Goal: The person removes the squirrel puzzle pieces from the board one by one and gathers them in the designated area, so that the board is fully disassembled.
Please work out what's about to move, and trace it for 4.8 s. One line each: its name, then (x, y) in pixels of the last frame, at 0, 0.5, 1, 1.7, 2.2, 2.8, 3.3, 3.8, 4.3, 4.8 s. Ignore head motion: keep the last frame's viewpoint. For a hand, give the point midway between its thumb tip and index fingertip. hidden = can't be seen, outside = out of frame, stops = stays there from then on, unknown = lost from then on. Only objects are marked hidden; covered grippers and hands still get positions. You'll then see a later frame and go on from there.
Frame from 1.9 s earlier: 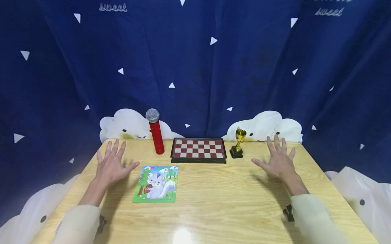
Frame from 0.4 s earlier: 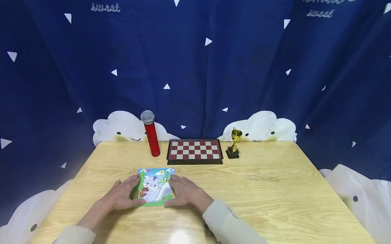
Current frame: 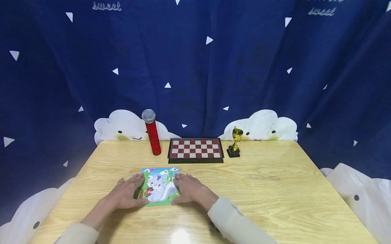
squirrel puzzle board: (160, 186) (173, 190) (187, 194) (192, 194) stops
puzzle piece with sun and trees: (172, 175) (184, 178) (199, 181) (202, 180) (202, 180) (202, 180) (201, 180) (204, 177) (233, 172) (255, 179)
puzzle piece with sky and cloud: (161, 174) (173, 177) (187, 180) (191, 179) stops
puzzle piece with green treetop: (148, 175) (162, 178) (175, 181) (178, 179) stops
puzzle piece with squirrel tail: (171, 187) (185, 190) (200, 193) (204, 193) stops
puzzle piece with squirrel face: (160, 185) (173, 188) (187, 193) (192, 193) stops
puzzle piece with red acorn: (148, 187) (162, 191) (176, 194) hidden hidden hidden hidden hidden hidden hidden
left hand: (148, 189) (162, 193) (178, 197) (194, 198) (199, 201) stops
right hand: (174, 192) (188, 194) (205, 199) (206, 188) (206, 182) (206, 183) (205, 180) (208, 173) (237, 167) (259, 173)

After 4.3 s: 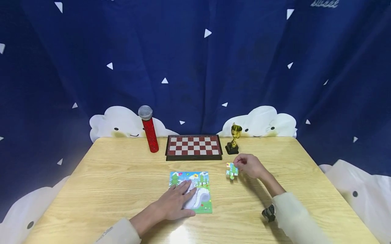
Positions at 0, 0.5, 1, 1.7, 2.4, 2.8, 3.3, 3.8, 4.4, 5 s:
puzzle piece with sun and trees: (232, 170) (254, 176) (258, 176) stops
puzzle piece with sky and cloud: (189, 177) (189, 177) (189, 177) (189, 177) (189, 177) (189, 177) (189, 177) (196, 174) (226, 173) (241, 175)
left hand: (198, 200) (198, 200) (198, 199) (196, 195) (188, 199) unknown
right hand: (236, 164) (258, 171) (261, 171) (228, 167) (196, 176) (195, 177) (195, 175) (201, 170) (232, 168) (246, 172)

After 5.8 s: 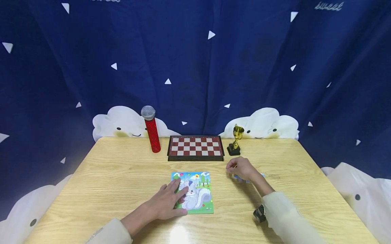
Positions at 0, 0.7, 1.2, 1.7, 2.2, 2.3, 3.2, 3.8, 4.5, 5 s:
puzzle piece with green treetop: (178, 177) (178, 177) (177, 179) (177, 179) (179, 178) (179, 176) (222, 172) (230, 176) stops
right hand: (229, 170) (192, 177) (184, 180) (184, 177) (186, 174) (187, 173) (230, 166) (236, 171) (233, 169) (218, 177)

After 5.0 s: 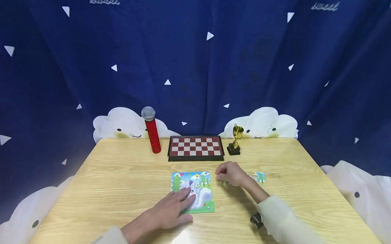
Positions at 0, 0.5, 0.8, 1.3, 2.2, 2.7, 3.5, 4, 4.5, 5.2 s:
puzzle piece with squirrel tail: (205, 191) (205, 191) (205, 191) (204, 191) (205, 191) (205, 187) (243, 184) (262, 194) stops
right hand: (219, 176) (206, 185) (205, 187) (204, 185) (205, 183) (206, 179) (246, 177) (265, 187) (269, 186) (229, 181)

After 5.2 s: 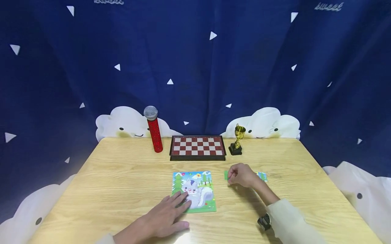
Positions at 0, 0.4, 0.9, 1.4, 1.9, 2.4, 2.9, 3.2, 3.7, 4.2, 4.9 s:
puzzle piece with squirrel face: (193, 190) (193, 190) (193, 190) (193, 189) (193, 187) (209, 184) (239, 186) (248, 190) (250, 192) stops
right hand: (231, 180) (209, 182) (198, 185) (197, 185) (198, 183) (215, 178) (244, 180) (252, 185) (252, 185) (231, 177) (191, 185)

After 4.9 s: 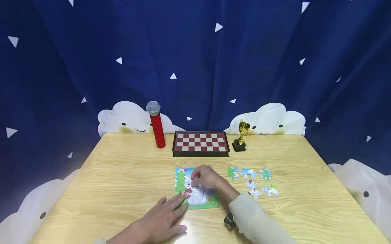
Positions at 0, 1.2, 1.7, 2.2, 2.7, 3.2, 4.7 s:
puzzle piece with red acorn: (184, 188) (185, 185) (210, 180) (236, 188) (237, 190) (237, 191) hidden
right hand: (194, 182) (191, 180) (215, 177) (240, 183) (242, 186) (231, 185) (211, 189)

